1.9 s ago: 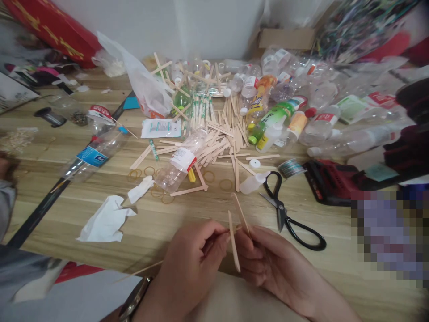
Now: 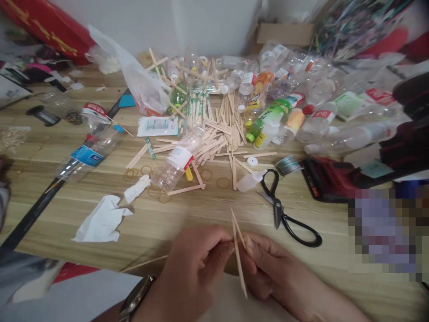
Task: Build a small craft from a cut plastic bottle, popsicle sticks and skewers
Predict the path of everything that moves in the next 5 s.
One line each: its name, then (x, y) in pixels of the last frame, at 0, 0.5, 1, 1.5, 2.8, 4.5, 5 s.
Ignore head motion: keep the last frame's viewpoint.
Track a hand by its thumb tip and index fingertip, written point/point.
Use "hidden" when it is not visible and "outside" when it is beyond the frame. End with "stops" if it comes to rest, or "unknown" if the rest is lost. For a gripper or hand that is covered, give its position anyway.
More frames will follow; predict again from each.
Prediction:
wooden popsicle stick: (239, 257) (245, 253) (249, 259) (248, 252) (252, 249) (244, 272) (237, 267)
wooden popsicle stick: (240, 233) (243, 232) (248, 239) (245, 232) (246, 227) (232, 256) (227, 249)
long bamboo skewer: (162, 258) (166, 252) (170, 252) (172, 245) (175, 245) hidden hidden
left hand: (229, 240)/(237, 260) (229, 241)/(237, 255) (240, 242)/(241, 264) (231, 238)/(237, 253) (238, 237)/(242, 252) (264, 268)/(238, 290) (237, 258)/(230, 286)
right hand: (244, 237)/(250, 267) (245, 237)/(254, 267) (249, 241)/(259, 270) (246, 238)/(258, 264) (247, 235)/(256, 263) (246, 259)/(249, 279) (238, 253)/(246, 271)

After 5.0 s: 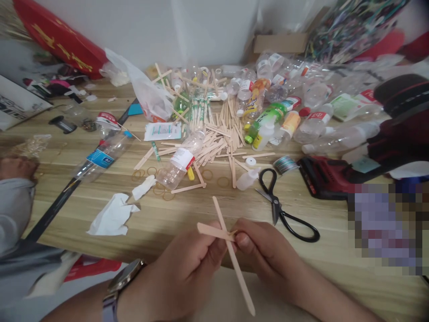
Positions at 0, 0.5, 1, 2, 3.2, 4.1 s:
wooden popsicle stick: (231, 249) (226, 256) (227, 263) (229, 261) (228, 270) (233, 294)
wooden popsicle stick: (223, 234) (218, 246) (221, 251) (225, 256) (221, 255) (233, 311)
long bamboo skewer: hidden hidden hidden (145, 310) (146, 276) hidden
left hand: (229, 239)/(225, 265) (222, 251)/(230, 274) (231, 253)/(224, 281) (242, 257)/(233, 281) (215, 266)/(232, 273) (229, 297)/outside
right hand: (231, 236)/(240, 256) (228, 244)/(231, 262) (228, 247)/(240, 269) (234, 243)/(238, 263) (230, 254)/(217, 260) (235, 289)/(231, 300)

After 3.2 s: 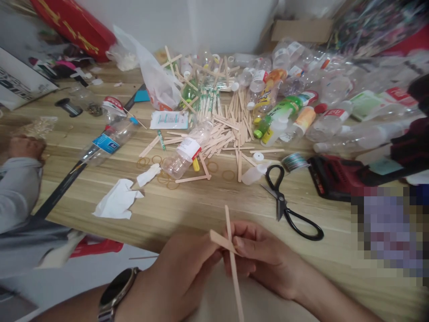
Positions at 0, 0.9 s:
wooden popsicle stick: (233, 259) (237, 282)
wooden popsicle stick: (226, 244) (236, 298)
left hand: (219, 254)/(235, 263) (232, 284)/(214, 313)
right hand: (237, 244)/(222, 249) (241, 277)/(233, 288)

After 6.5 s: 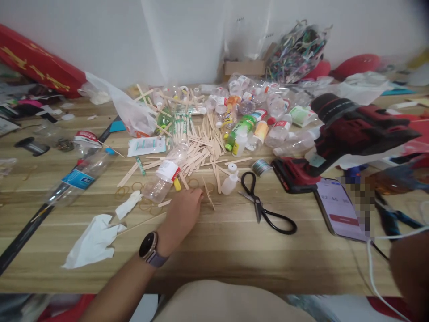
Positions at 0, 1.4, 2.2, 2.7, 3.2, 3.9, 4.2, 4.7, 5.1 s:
wooden popsicle stick: (208, 194) (208, 222) (216, 235) (216, 242) (215, 246) (219, 253) (218, 258) (225, 270) (218, 266)
wooden popsicle stick: (208, 196) (205, 207) (208, 220) (208, 226) (207, 231) (212, 238) (216, 243) (219, 262) (210, 254)
long bamboo skewer: (151, 219) (143, 244) hidden hidden hidden (144, 267) (144, 271) (147, 273) (140, 282)
left hand: (201, 196)/(201, 201) (198, 215)/(205, 226) (209, 226)/(214, 243) (210, 233)/(220, 246) (206, 236)/(214, 256) (207, 246)/(214, 264) (204, 252)/(214, 265) (214, 277)/(224, 293) (208, 256)/(223, 278)

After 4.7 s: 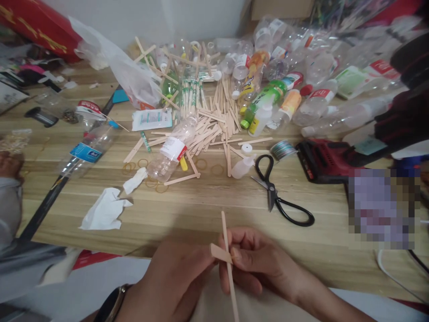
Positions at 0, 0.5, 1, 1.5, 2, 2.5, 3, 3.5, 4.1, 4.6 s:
wooden popsicle stick: (229, 264) (222, 258) (223, 254) (205, 207) (214, 214) (212, 209) (209, 206) stops
wooden popsicle stick: (223, 255) (214, 244) (217, 234) (225, 210) (214, 217) (212, 211) (210, 208) stops
long bamboo skewer: (146, 259) (139, 265) (178, 193) (213, 125) (252, 116) (322, 155) (309, 155) (262, 206) (277, 161) (285, 180)
left hand: (217, 269)/(226, 282) (212, 246)/(227, 268) (199, 237)/(202, 243) (175, 233)/(179, 205) (205, 210)/(204, 219) (206, 204)/(205, 211) (204, 201)/(204, 209) (205, 201)/(204, 208) (205, 200)/(206, 207) (203, 199)/(206, 205)
right hand: (231, 252)/(220, 263) (221, 239)/(222, 250) (225, 233)/(225, 248) (230, 209)/(224, 217) (220, 214)/(217, 220) (216, 210)/(214, 212) (214, 208)/(210, 208) (213, 207)/(207, 207) (211, 205)/(208, 206) (209, 204)/(197, 197)

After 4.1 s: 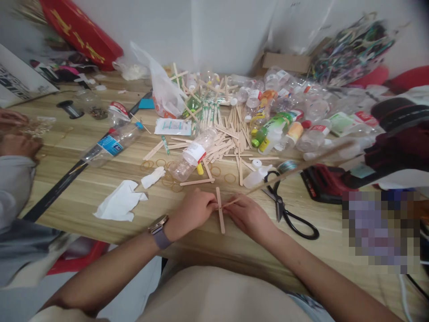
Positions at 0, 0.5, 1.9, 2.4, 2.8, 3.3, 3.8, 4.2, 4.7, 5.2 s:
wooden popsicle stick: (219, 207) (219, 208) (219, 206) (217, 205) (216, 207) (221, 201) (309, 181) (311, 240) (254, 208) (233, 196)
wooden popsicle stick: (221, 210) (220, 211) (219, 208) (217, 208) (217, 210) (229, 200) (315, 170) (310, 201) (252, 198) (229, 196)
long bamboo skewer: (288, 174) (296, 192) hidden (247, 141) (223, 190) (226, 161) (198, 162) (173, 163) (138, 165) (231, 138)
left hand: (218, 204)/(217, 211) (216, 203)/(217, 209) (217, 204)/(214, 210) (214, 203)/(212, 208) (213, 203)/(211, 211) (220, 189)/(213, 205) (230, 191)/(243, 191) (284, 207)/(283, 203) unknown
right hand: (225, 209)/(220, 211) (223, 208)/(211, 200) (225, 207)/(220, 210) (223, 206)/(219, 208) (221, 206)/(219, 209) (241, 200)/(229, 199) (309, 185)/(293, 194) (305, 213)/(290, 226) (247, 206)/(243, 215) (235, 197)/(240, 202)

